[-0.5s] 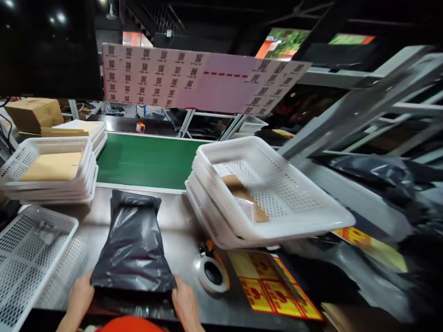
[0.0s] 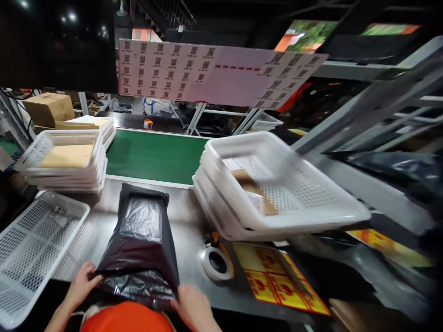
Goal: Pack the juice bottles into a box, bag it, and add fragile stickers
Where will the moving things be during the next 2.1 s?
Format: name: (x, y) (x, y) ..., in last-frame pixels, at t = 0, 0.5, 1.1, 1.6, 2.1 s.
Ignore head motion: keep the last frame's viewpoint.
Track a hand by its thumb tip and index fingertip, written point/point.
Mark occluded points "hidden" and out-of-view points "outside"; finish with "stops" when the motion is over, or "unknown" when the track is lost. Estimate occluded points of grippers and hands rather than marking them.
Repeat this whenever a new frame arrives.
black plastic mailer bag: (140, 247) (141, 244) (139, 238) (138, 244) (140, 246)
left hand: (102, 273)/(98, 276) (94, 276)/(94, 281) (93, 281)/(97, 286) (87, 274)/(101, 253) (100, 255)/(122, 259)

